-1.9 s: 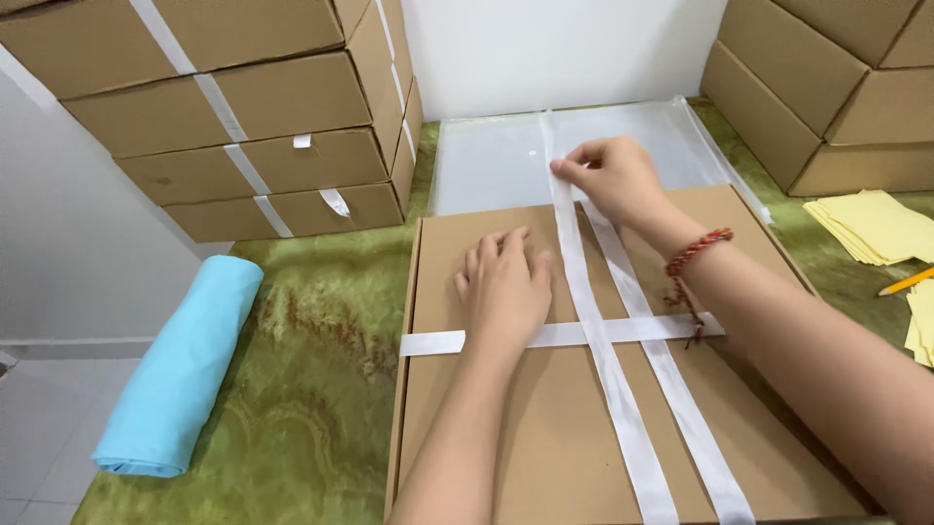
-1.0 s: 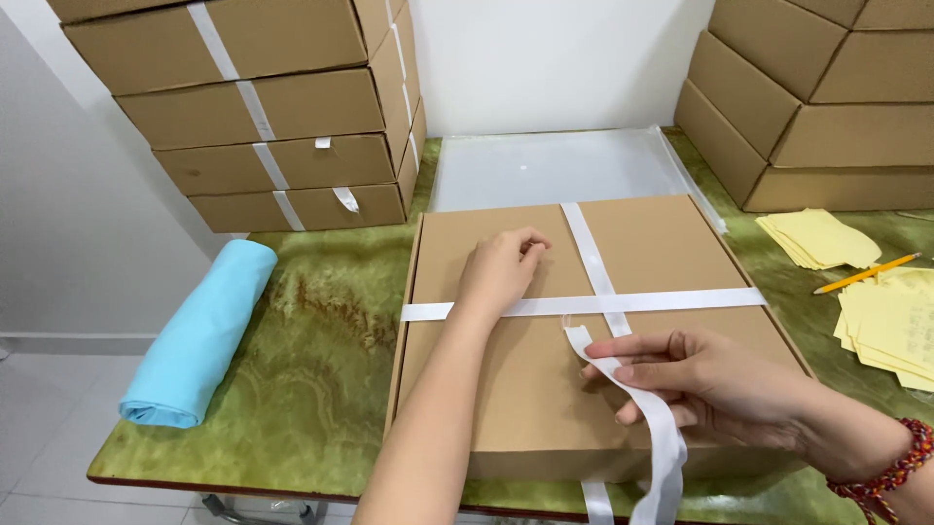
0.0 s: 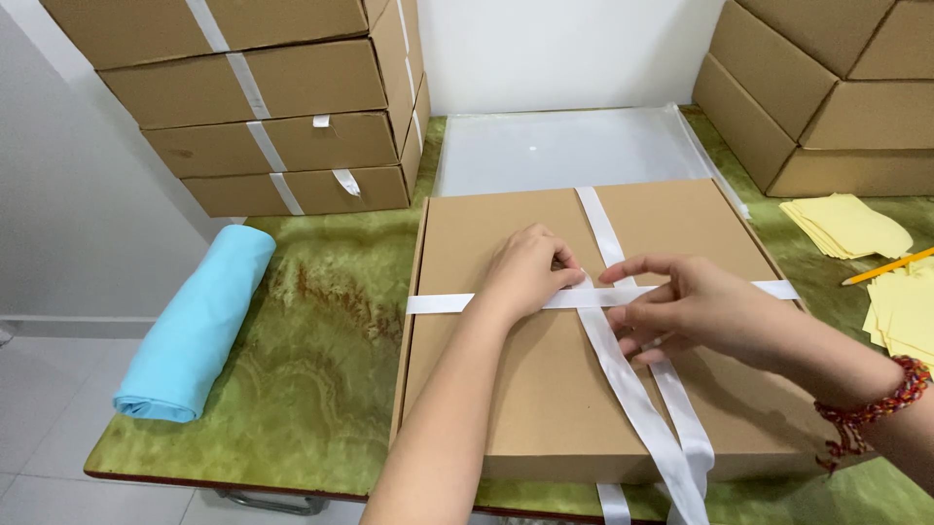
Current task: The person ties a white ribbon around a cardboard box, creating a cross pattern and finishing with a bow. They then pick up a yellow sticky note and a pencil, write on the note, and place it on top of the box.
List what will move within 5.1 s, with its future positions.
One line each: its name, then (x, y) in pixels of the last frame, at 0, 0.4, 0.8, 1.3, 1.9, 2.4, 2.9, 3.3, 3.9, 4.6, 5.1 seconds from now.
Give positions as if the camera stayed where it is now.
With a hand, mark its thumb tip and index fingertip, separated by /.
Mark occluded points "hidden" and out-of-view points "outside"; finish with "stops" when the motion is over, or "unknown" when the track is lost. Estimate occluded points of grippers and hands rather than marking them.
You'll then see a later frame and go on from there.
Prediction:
white ribbon: (595, 298) (593, 298) (597, 302) (599, 293) (601, 293) (611, 271) (632, 285) (618, 288) (620, 298) (615, 302) (595, 293)
left hand: (579, 276)/(572, 279) (569, 253)/(560, 234) (586, 225)/(562, 239) (578, 197)/(573, 201) (584, 199)/(583, 209) (657, 326)/(620, 312) (634, 303)/(623, 307) (600, 265)/(592, 256) (607, 287)/(610, 303) (610, 288)/(607, 303) (570, 287)/(535, 293)
right hand: (614, 308)/(596, 293) (580, 271)/(588, 259) (569, 188)/(572, 185) (573, 172)/(565, 213) (633, 281)/(631, 282) (599, 236)/(602, 247) (609, 227)/(609, 237) (614, 216)/(617, 230) (838, 292)/(888, 334) (619, 301)/(633, 311) (628, 279)/(630, 298)

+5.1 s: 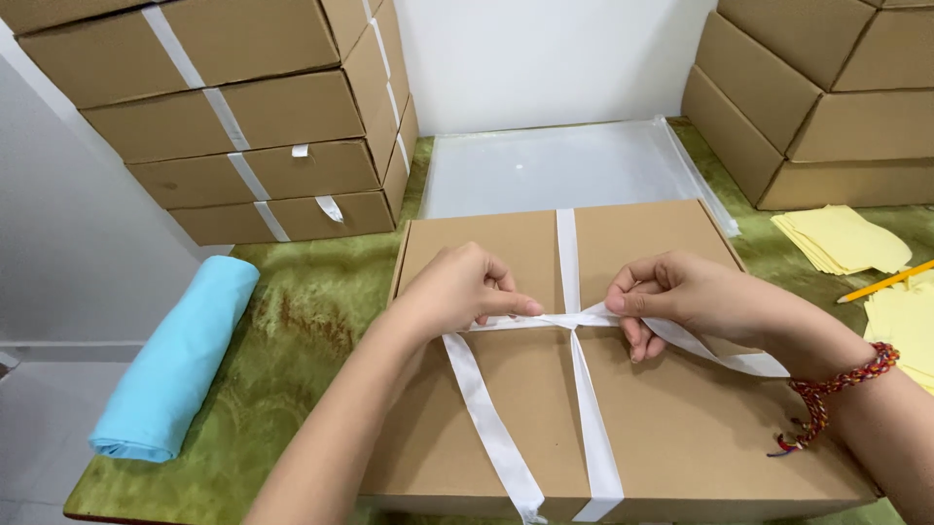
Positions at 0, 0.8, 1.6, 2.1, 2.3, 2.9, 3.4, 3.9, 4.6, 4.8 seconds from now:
white ribbon: (572, 321) (563, 334) (596, 338) (595, 331) (594, 328) (592, 326) (600, 323) (602, 327) (602, 321) (600, 335)
flat cardboard box: (584, 335) (582, 335) (603, 343) stops
left hand: (545, 315)/(509, 322) (455, 306)/(414, 311) (568, 333)/(560, 336) (575, 331)/(568, 340) (572, 331)/(565, 342) (587, 340)/(556, 354) (574, 325)/(552, 340) (559, 310)/(514, 329) (602, 250)/(575, 285) (607, 301)/(590, 338)
right hand: (606, 305)/(609, 324) (605, 344)/(563, 341) (652, 339)/(611, 341) (656, 311)/(675, 356) (658, 313)/(680, 358) (656, 347)/(669, 375) (693, 291)/(716, 343) (674, 295)/(673, 345) (661, 272)/(672, 315) (626, 301)/(643, 346)

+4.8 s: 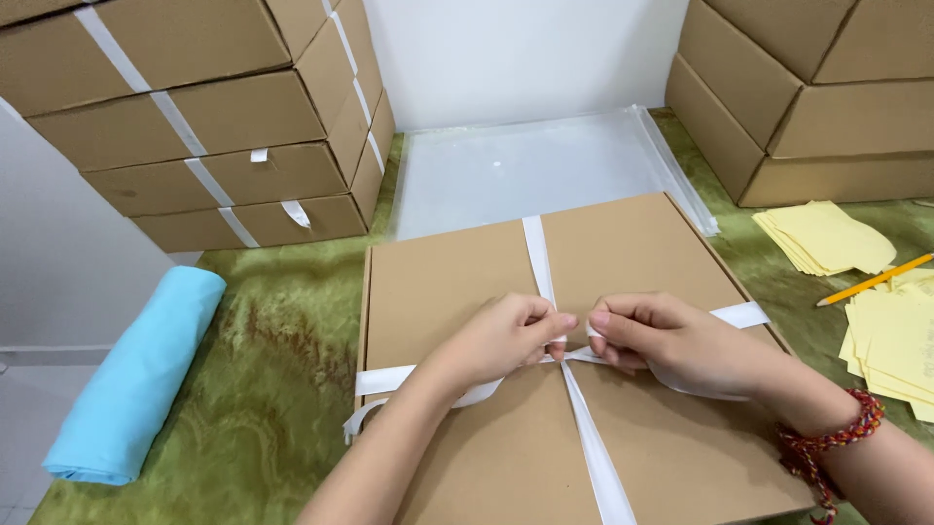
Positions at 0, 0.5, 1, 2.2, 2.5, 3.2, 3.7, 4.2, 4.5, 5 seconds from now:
white ribbon: (566, 354) (569, 353) (570, 342) (588, 344) (586, 358) (582, 354) (566, 343) (568, 349) (570, 349) (578, 342)
left hand: (574, 318)/(556, 357) (570, 327)/(585, 339) (576, 361)/(602, 347) (588, 332)/(603, 349) (585, 344)/(597, 362) (581, 335)/(592, 337) (542, 341)/(544, 353) (501, 364)/(502, 376) (532, 295)/(517, 333) (571, 363)/(570, 352)
right hand: (593, 318)/(610, 366) (592, 345)/(572, 364) (581, 350)/(557, 365) (600, 338)/(589, 324) (599, 348)/(590, 324) (605, 329)/(573, 341) (624, 323)/(636, 349) (669, 324)/(677, 336) (665, 333)/(663, 337) (628, 324)/(604, 326)

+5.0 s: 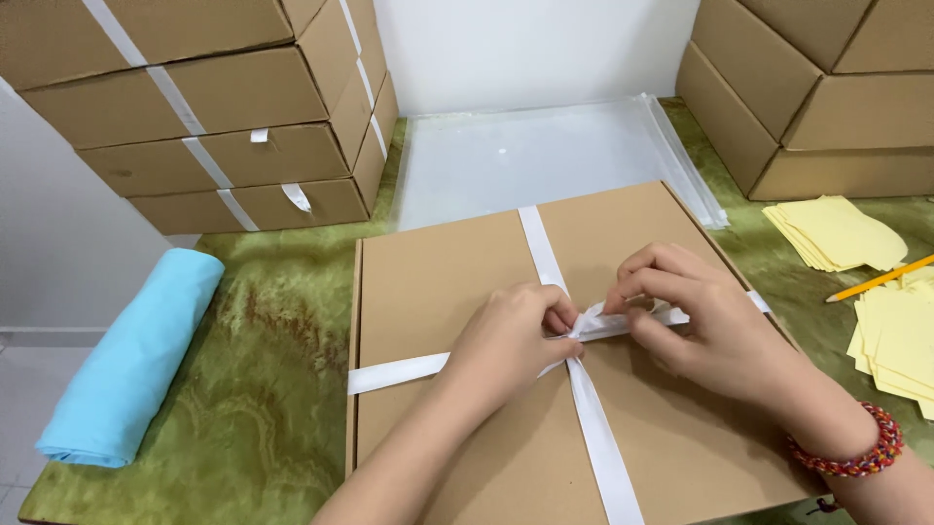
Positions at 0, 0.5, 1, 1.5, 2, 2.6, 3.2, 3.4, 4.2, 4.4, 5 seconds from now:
white ribbon: (581, 331) (580, 336) (582, 342) (583, 344) (571, 349) (563, 345) (577, 350) (577, 349) (575, 336) (574, 332) (578, 328)
left hand: (573, 352)/(572, 340) (581, 344)/(573, 342) (573, 347)/(572, 353) (569, 352)/(569, 353) (535, 347)/(543, 352) (544, 333)/(546, 325) (555, 337)/(557, 316) (549, 329)/(559, 319) (536, 322)/(553, 330) (519, 306)/(536, 323) (500, 317)/(507, 316)
right hand: (633, 313)/(608, 315) (590, 329)/(588, 323) (643, 352)/(639, 349) (705, 429)/(710, 441) (581, 357)/(574, 342) (579, 358)/(586, 352) (605, 317)/(599, 297) (622, 296)/(622, 295) (662, 299)/(649, 298) (673, 305)/(669, 302) (690, 296)/(686, 295)

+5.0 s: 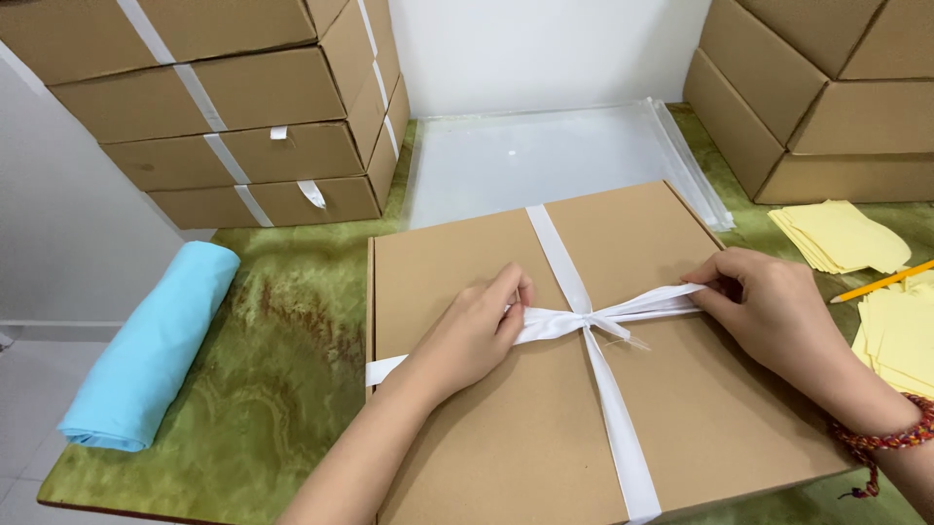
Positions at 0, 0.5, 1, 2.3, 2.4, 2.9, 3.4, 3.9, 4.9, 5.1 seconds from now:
white ribbon: (587, 319) (582, 326) (582, 325) (599, 327) (599, 327) (584, 328) (578, 339) (577, 342) (581, 330) (582, 328)
left hand: (512, 306)/(519, 306) (518, 301)/(532, 295) (503, 284)/(501, 294) (592, 328)/(588, 333) (591, 328)/(587, 332) (550, 370)/(533, 361) (531, 392)/(540, 395) (521, 405)/(538, 396) (554, 374)/(530, 365) (550, 355)/(518, 337)
right hand: (695, 291)/(691, 290) (662, 285)/(658, 256) (618, 324)/(618, 322) (684, 382)/(701, 396) (688, 391)/(707, 404) (597, 331)/(589, 321) (584, 337)/(594, 338) (583, 337)/(585, 341) (590, 282)/(593, 291) (615, 287)/(623, 291)

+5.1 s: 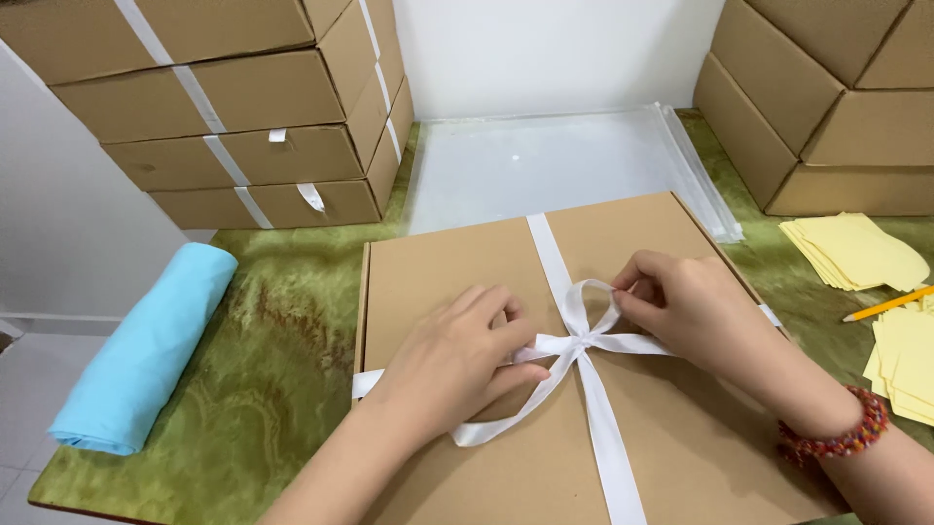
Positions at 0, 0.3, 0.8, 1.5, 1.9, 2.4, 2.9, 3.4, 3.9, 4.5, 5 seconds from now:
white ribbon: (579, 343) (585, 337) (588, 343) (526, 250) stops
yellow sticky note: (861, 249) (861, 249) (861, 249) (861, 249) (861, 249) (861, 249) (861, 249) (861, 249) (861, 249) (867, 255) (903, 262)
left hand: (544, 373)/(511, 353) (532, 316)/(523, 305) (552, 304)/(561, 296) (571, 303)/(580, 300) (831, 229)/(837, 233) (913, 309)/(886, 275) (864, 294)/(877, 267) (866, 299)/(853, 244) (848, 290)/(838, 239) (849, 287)/(844, 235) (863, 252)/(865, 268)
right hand: (614, 302)/(623, 306) (677, 362)/(686, 375) (647, 412)/(662, 430) (890, 278)/(867, 278) (851, 317)/(844, 319) outside/(915, 307) (923, 307)/(928, 283) (890, 298)/(895, 279) (875, 300)/(879, 279) (887, 285)/(885, 279) (906, 276)/outside

